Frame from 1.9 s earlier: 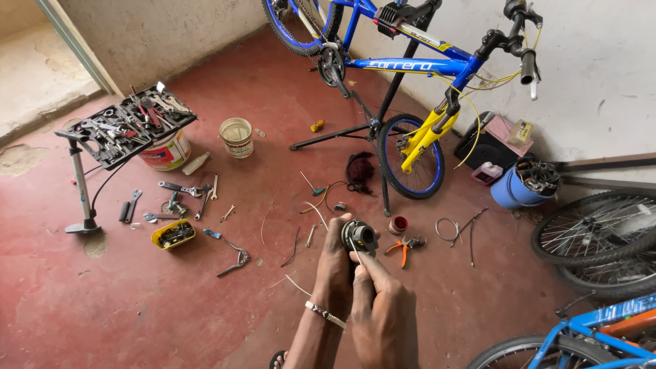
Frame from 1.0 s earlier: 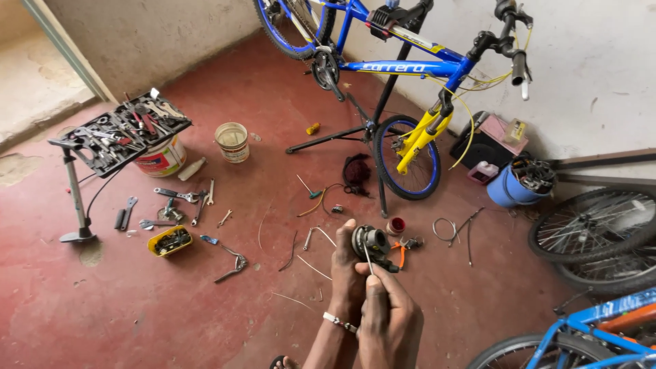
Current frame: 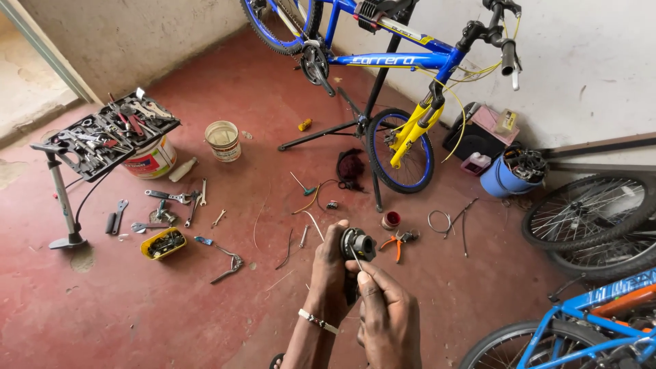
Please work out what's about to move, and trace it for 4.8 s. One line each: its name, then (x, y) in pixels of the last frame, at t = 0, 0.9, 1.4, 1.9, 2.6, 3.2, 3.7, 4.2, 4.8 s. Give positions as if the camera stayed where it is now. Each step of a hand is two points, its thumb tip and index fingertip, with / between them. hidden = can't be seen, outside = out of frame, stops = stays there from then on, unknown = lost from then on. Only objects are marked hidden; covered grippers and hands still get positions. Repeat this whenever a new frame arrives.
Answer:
black twist-grip gear shifter: (358, 247) (358, 251) (371, 253) (363, 255) (356, 253) (368, 265) (360, 263) (367, 270) (300, 287)
small red-handled screwdriver: (360, 264) (356, 269) (376, 262) (368, 271) (355, 268) (378, 270) (382, 253) (386, 236) hidden
thin silver gear cable: (316, 225) (315, 227) (321, 230) (325, 235) (309, 247) (326, 238) (327, 246) (335, 238) (372, 252)
left hand: (338, 224)/(356, 242) (340, 229)/(362, 243) (355, 229)/(371, 250) (347, 230)/(374, 250) (335, 239)/(353, 248) (354, 239)/(362, 271) (347, 237)/(358, 263) (360, 239)/(367, 268) (303, 260)/(300, 287)
right hand: (365, 279)/(346, 270) (362, 284)/(342, 285) (378, 285)/(377, 269) (378, 288)/(367, 283) (359, 290)/(351, 281) (389, 292)/(384, 271) (455, 248)/(442, 232) (376, 262)/(377, 262) (655, 152)/(625, 154)

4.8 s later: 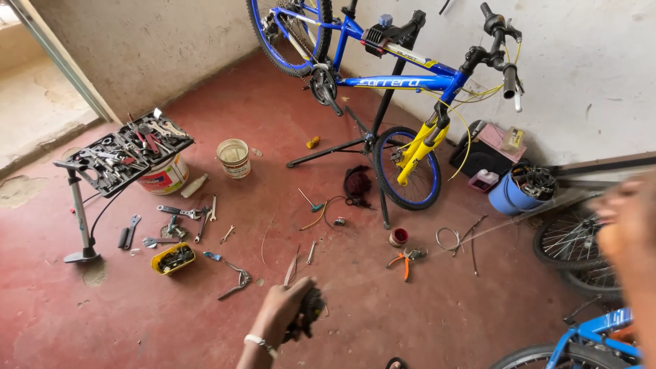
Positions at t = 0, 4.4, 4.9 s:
black twist-grip gear shifter: (309, 307) (239, 343) (251, 308)
thin silver gear cable: (379, 273) (368, 318) (341, 324)
left hand: (311, 280)/(308, 308) (222, 320)/(252, 338) (215, 294)/(246, 298)

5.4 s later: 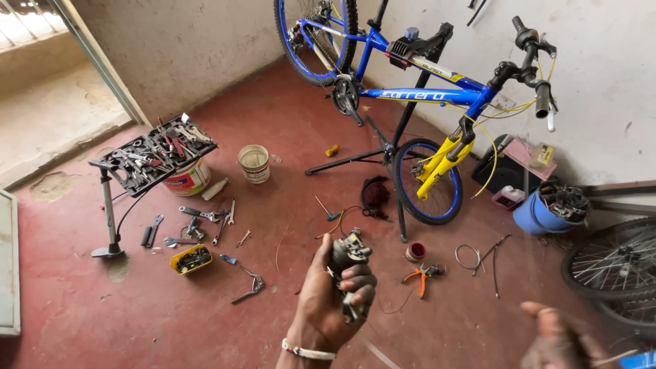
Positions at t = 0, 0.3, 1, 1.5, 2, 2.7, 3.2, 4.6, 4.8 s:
black twist-grip gear shifter: (348, 256) (375, 258) (386, 269) (405, 283) (416, 295) (431, 313) (407, 311) (406, 281) (406, 283)
small red-handled screwdriver: hidden hidden hidden (509, 354) (516, 300) (504, 285) hidden hidden hidden
thin silver gear cable: (381, 356) (482, 287) (329, 258) (343, 263) (332, 279) (337, 279) (347, 269) (438, 314) (438, 315)
left hand: (321, 234)/(354, 248) (354, 235)/(383, 246) (368, 262)/(409, 245) (387, 283)/(427, 261) (410, 322)/(422, 266) (413, 327)/(427, 290) (379, 277)/(407, 304) (379, 258)/(417, 251) (380, 261)/(418, 254)
right hand: (560, 328)/(536, 317) (475, 348)/(468, 341) (471, 365)/(458, 351) (456, 332)/(447, 303) (463, 282)/(441, 281) (458, 276)/(433, 279) (455, 265)/(428, 242) (473, 355)/(471, 351) (470, 358)/(458, 366)

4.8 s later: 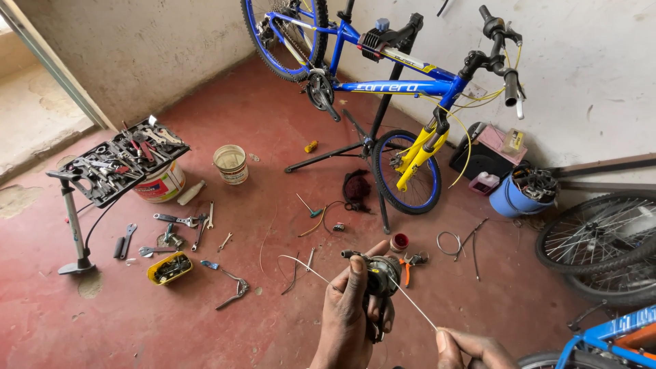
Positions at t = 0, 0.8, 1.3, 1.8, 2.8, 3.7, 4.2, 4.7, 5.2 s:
black twist-grip gear shifter: (380, 277) (380, 282) (379, 304) (377, 305) (398, 342) (394, 344) (399, 347) (403, 348) (408, 344)
small red-handled screwdriver: hidden hidden hidden hidden (464, 307) (465, 352) (471, 356) (499, 322) (489, 306)
thin silver gear cable: (414, 304) (410, 305) (312, 286) (315, 289) (344, 286) (339, 282) (339, 284) (340, 279) (340, 293)
left hand: (353, 258)/(390, 247) (351, 261)/(391, 255) (354, 275)/(394, 287) (328, 285)/(394, 291) (373, 290)/(425, 357) (383, 292)/(406, 340) (388, 293)/(407, 342) (395, 295)/(412, 344) (386, 297)/(427, 350)
right hand: (448, 342)/(437, 351) (439, 346)/(435, 346) (399, 331)/(394, 336) (392, 347)/(410, 340) (414, 306)/(409, 297) (435, 335)/(420, 318) (440, 335)/(426, 317) (440, 337)/(424, 316) (440, 301)/(428, 283)

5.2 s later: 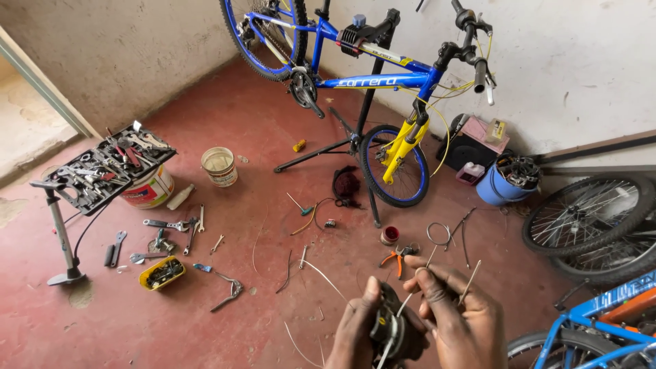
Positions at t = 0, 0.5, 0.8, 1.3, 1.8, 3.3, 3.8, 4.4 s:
black twist-grip gear shifter: (395, 326) (400, 328) (388, 332) (385, 331) (379, 326) (375, 335) (377, 337) (379, 340)
small red-handled screwdriver: (468, 284) hidden hidden hidden hidden hidden hidden (446, 299)
thin silver gear cable: (328, 281) (314, 297) (318, 298) (321, 296) (318, 292) (324, 307) (322, 304) (327, 285)
left hand: (372, 283)/(413, 330) (377, 297)/(402, 323) (366, 295)/(386, 324) (384, 316)/(379, 298) (352, 283)/(402, 326) (353, 295)/(387, 321) (356, 298)/(379, 317) (386, 333)/(384, 307)
right hand: (423, 283)/(412, 267) (422, 295)/(421, 290) (408, 318)/(402, 311) (407, 317)/(402, 314) (440, 305)/(426, 294) (414, 346)/(413, 334) (409, 343)/(407, 337) (397, 322)/(388, 297)

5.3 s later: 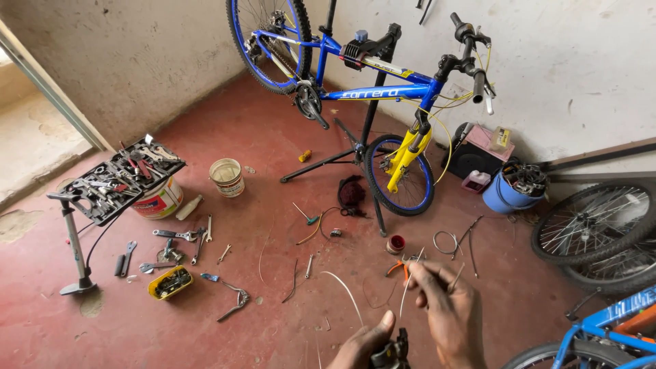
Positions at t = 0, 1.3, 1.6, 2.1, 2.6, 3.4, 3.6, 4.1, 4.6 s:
black twist-grip gear shifter: (392, 355) (371, 325) (374, 326) (354, 326) (379, 314) (383, 312) (388, 316) (391, 319) (397, 327)
small red-handled screwdriver: (456, 279) hidden (437, 335) hidden hidden hidden hidden hidden (475, 335)
thin silver gear cable: (404, 298) (312, 283) (318, 282) (325, 319) (318, 283) (320, 295) (323, 299) (331, 306) (330, 299)
left hand: (383, 316)/(392, 339) (337, 298)/(384, 309) (345, 297)/(383, 304) (346, 297)/(388, 288) (338, 290)/(375, 294) (365, 298)/(381, 279) (376, 303)/(388, 285) (383, 311)/(397, 290) (382, 312)/(391, 287)
right hand: (414, 271)/(404, 274) (408, 337)/(404, 330) (397, 334)/(398, 340) (385, 342)/(386, 322) (413, 328)/(406, 321) (411, 308)/(411, 295) (402, 308)/(400, 296) (401, 314)/(403, 308) (425, 312)/(427, 305)

